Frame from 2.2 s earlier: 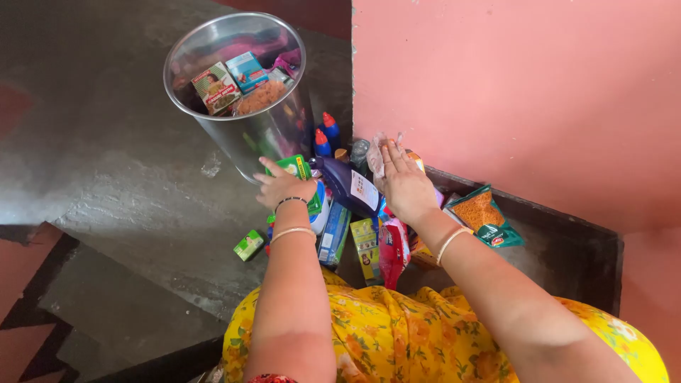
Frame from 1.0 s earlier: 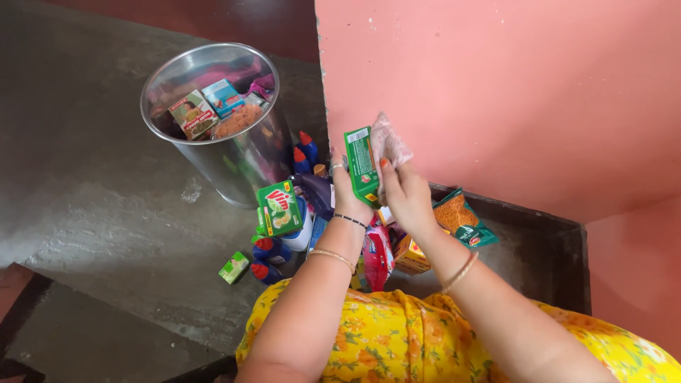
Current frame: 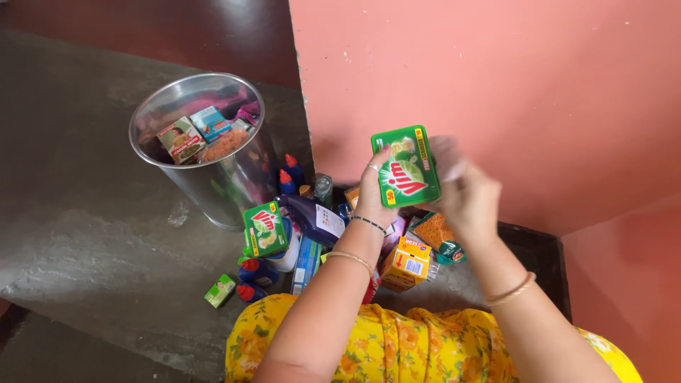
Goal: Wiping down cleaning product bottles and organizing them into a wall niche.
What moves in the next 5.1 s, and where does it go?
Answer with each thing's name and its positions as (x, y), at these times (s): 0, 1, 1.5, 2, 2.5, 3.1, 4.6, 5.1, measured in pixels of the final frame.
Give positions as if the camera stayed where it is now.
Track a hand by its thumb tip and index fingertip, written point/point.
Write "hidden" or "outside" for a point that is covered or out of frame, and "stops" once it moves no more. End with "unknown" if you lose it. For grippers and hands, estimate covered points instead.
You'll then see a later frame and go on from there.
pink patterned cloth: (447, 157) (426, 115) (444, 125) (469, 123) (476, 127) outside outside (367, 127)
green Vim soap tub: (405, 166) (412, 155) (415, 149) (425, 141) (446, 91) outside outside hidden
green Vim soap tub: (264, 229) (264, 229) (264, 229) (264, 229) (264, 229) (264, 229) (264, 229) (237, 228)
left hand: (386, 149)/(403, 148) (382, 126)/(417, 120) (389, 123)/(411, 126) (424, 134)/(425, 135) (431, 112)/(443, 92) outside (538, 55)/outside (342, 167)/(351, 139)
right hand: (444, 164)/(442, 152) (397, 147)/(406, 153) (445, 120)/(434, 129) (474, 124)/(455, 124) (452, 153)/(466, 121) outside outside (376, 159)/(371, 124)

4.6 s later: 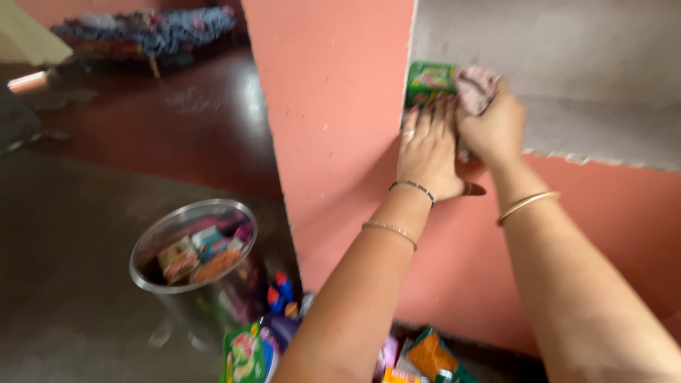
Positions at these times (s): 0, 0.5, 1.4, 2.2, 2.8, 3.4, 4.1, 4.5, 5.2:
pink patterned cloth: (476, 89) (353, 243) (249, 340) (318, 290) (350, 273) (346, 268) (372, 257) (380, 258) (397, 243)
green Vim soap tub: (245, 355) (226, 343) (215, 336) (260, 297) (301, 280) (338, 273) (319, 286) (321, 291) (318, 300)
left hand: (481, 194)/(449, 96) (332, 279)/(340, 253) (246, 356)/(219, 324) (278, 285)/(278, 273) (324, 264)/(354, 262) (336, 265)/(358, 265) (328, 257)/(359, 263) (334, 264)/(361, 264) (361, 269)/(372, 269)
right hand: (458, 100)/(476, 84) (362, 272)/(357, 241) (253, 362)/(253, 341) (306, 298)/(314, 276) (334, 307)/(344, 285) (345, 301)/(343, 286) (369, 274)/(367, 258) (374, 276)/(371, 263) (413, 247)/(401, 255)

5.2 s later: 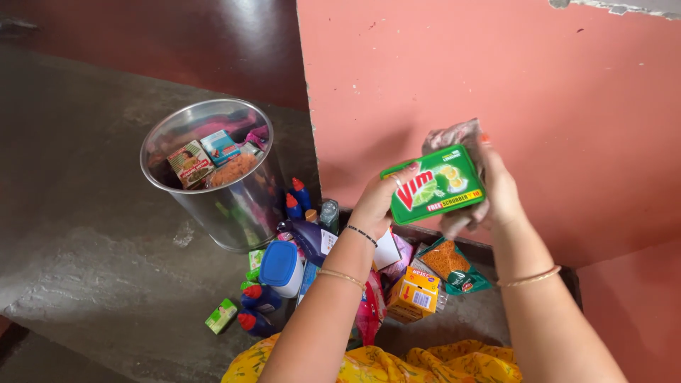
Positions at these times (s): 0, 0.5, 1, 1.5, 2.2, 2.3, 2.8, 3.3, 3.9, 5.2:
pink patterned cloth: (455, 140) (464, 119) (436, 157) (465, 169) (472, 147) (468, 150) (448, 141) (446, 146) (437, 171) (450, 176)
green Vim soap tub: (434, 185) (427, 159) (396, 158) (413, 158) (424, 170) (415, 163) (416, 168) (387, 157) (400, 162) (411, 150)
left hand: (415, 168)/(423, 169) (410, 168)/(415, 163) (387, 155)/(399, 156) (397, 157)/(393, 144) (393, 153)/(406, 155) (384, 153)/(401, 153) (402, 162)/(397, 159) (361, 160)/(374, 149) (373, 156)/(378, 142) (388, 150)/(415, 153)
right hand: (478, 143)/(457, 155) (487, 130)/(456, 125) (446, 183)/(433, 156) (439, 177)/(442, 154) (499, 150)/(455, 154) (488, 158)/(442, 148) (482, 149)/(436, 144) (431, 186)/(441, 159) (444, 153)/(419, 152) (458, 146)/(447, 135)

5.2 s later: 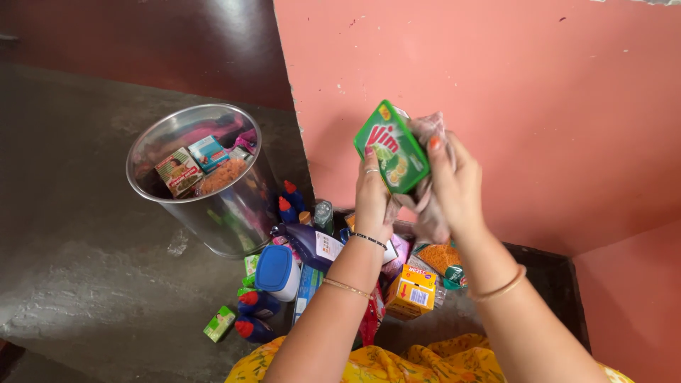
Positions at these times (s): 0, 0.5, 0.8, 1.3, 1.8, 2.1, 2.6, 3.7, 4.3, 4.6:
pink patterned cloth: (430, 170) (469, 166) (527, 87) outside outside outside outside (374, 156) (312, 224) (305, 230)
green Vim soap tub: (392, 147) (423, 117) outside outside outside outside outside hidden hidden hidden
left hand: (370, 147)/(397, 149) (392, 100)/(392, 84) (479, 55)/outside outside outside outside outside (352, 181)/(365, 137) (315, 223)/(288, 199) (291, 229)/(273, 213)
right hand: (436, 140)/(426, 130) (440, 172)/(462, 128) (503, 78)/(534, 44) outside outside outside outside (377, 156)/(373, 136) (315, 229)/(304, 211) (313, 239)/(299, 216)

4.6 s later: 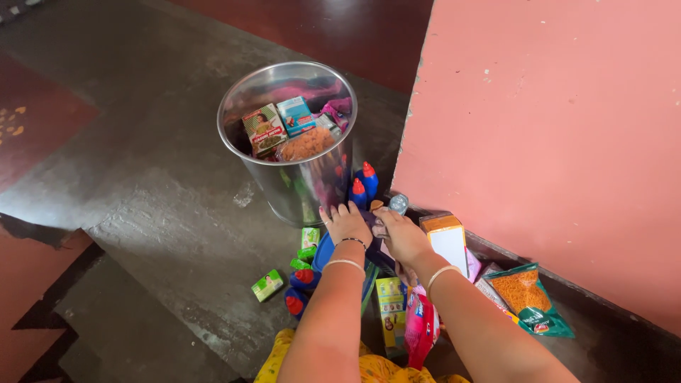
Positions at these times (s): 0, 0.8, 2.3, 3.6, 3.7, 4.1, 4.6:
pink patterned cloth: (380, 229) (407, 256) (418, 204) (558, 217) (550, 219) (511, 210) (530, 143)
purple cleaner bottle: (375, 243) (396, 243) (400, 210) (475, 164) (474, 166) (473, 143) (471, 156)
left hand: (363, 222)/(348, 200) (395, 225)/(396, 220) (414, 209)/(386, 188) (454, 114)/(447, 99) (451, 116)/(441, 106) (495, 150)/(490, 150) (461, 153)/(499, 153)
right hand: (386, 240)/(376, 212) (392, 231)/(399, 211) (430, 180)/(429, 174) (535, 203)/(502, 197) (513, 206)/(499, 183) (484, 214)/(498, 224) (498, 183)/(539, 151)

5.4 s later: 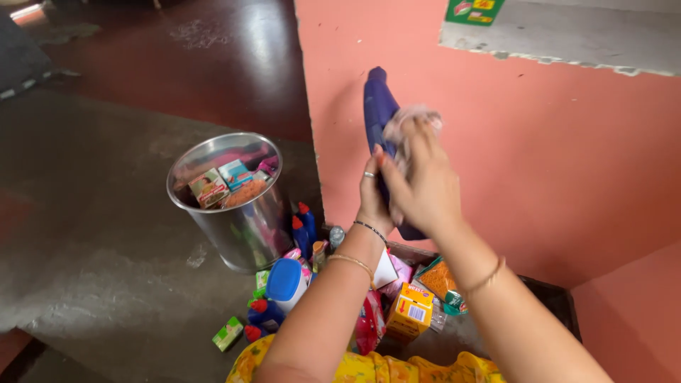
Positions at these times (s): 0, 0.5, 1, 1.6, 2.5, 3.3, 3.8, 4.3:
pink patterned cloth: (411, 128) (468, 223) (455, 166) (470, 141) (445, 139) (651, 30) outside outside
purple cleaner bottle: (385, 144) (430, 159) (418, 137) (422, 144) (394, 123) outside outside outside
left hand: (376, 148)/(411, 146) (395, 135)/(430, 140) (422, 149)/(426, 141) (398, 146)/(435, 154) (390, 141)/(413, 130) (623, 10)/outside outside outside
right hand: (381, 153)/(405, 116) (448, 181)/(433, 165) (431, 189)/(456, 154) (468, 170)/(479, 137) (417, 175)/(450, 147) (541, 80)/(637, 2) outside (654, 36)/outside

